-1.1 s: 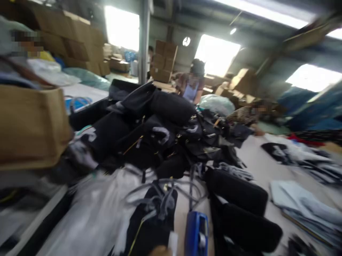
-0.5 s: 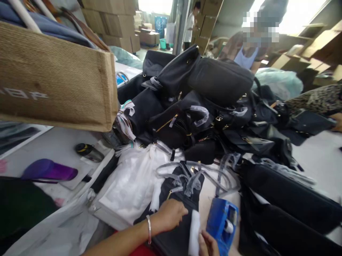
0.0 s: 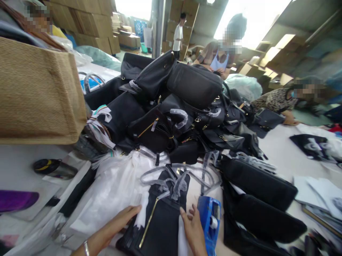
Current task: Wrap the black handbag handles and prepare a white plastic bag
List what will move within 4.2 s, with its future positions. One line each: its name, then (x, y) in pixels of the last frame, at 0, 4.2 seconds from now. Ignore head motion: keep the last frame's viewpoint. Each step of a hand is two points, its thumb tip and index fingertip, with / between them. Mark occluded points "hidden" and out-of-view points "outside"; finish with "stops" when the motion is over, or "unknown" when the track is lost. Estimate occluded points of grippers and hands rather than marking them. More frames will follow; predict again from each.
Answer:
black backpack with white-wrapped zippers: (160, 220) (268, 182)
left hand: (141, 204)/(143, 211) outside/(332, 178)
right hand: (185, 207)/(191, 204) outside

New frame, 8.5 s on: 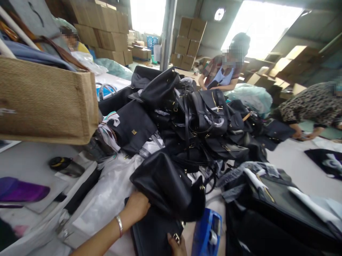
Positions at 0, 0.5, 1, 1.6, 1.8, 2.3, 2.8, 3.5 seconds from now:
black backpack with gold zipper and buckles: (154, 233) (148, 222) (148, 222) (148, 222) (148, 222) (170, 204) (168, 225) (165, 232)
black backpack with gold zipper and wrapped handle: (168, 185) (170, 190) (175, 156) (162, 133) (158, 135) (157, 136) stops
left hand: (152, 203)/(151, 201) (143, 183)/(153, 187) (140, 160)/(143, 161) (158, 142)/(159, 136) (157, 142)/(158, 137) (158, 151)/(158, 146) (150, 228)/(156, 210) (164, 214)/(165, 208)

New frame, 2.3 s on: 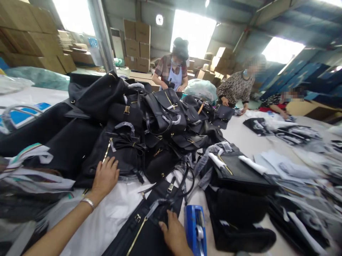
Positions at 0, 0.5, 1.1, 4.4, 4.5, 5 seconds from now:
black backpack with gold zipper and buckles: (150, 224) (151, 253) outside (139, 232) (138, 239) (137, 240)
left hand: (120, 171)/(121, 164) outside/(135, 242) (147, 239)/(147, 231) outside outside outside
right hand: (167, 224)/(168, 211) (165, 226)/(165, 222) (159, 207)/(159, 208) (151, 213)/(154, 207) (150, 212)/(153, 205) outside

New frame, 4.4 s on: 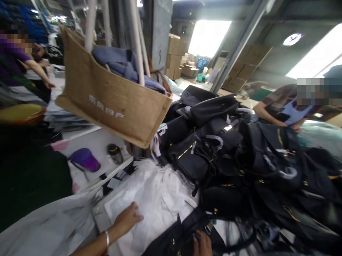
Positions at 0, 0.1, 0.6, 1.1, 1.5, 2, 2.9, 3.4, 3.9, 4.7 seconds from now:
black backpack with gold zipper and buckles: (181, 238) (179, 243) (186, 250) stops
translucent white wrapping strip: hidden hidden (145, 220) (145, 216) (146, 214) (153, 204) (165, 237) outside (170, 255) (187, 233)
left hand: (141, 216)/(140, 211) (143, 214)/(140, 216) (145, 213)/(142, 220) (143, 217)/(141, 223) (148, 220)/(142, 221) (137, 215)/(136, 211) (163, 183)/(162, 188) (144, 221)/(143, 221) (149, 215)/(139, 216) (191, 251)/outside
right hand: (197, 236)/(196, 232) (197, 234)/(197, 229) (152, 219)/(151, 219) (151, 211)/(152, 212) (148, 210)/(151, 217) (157, 214)/(158, 225) unknown

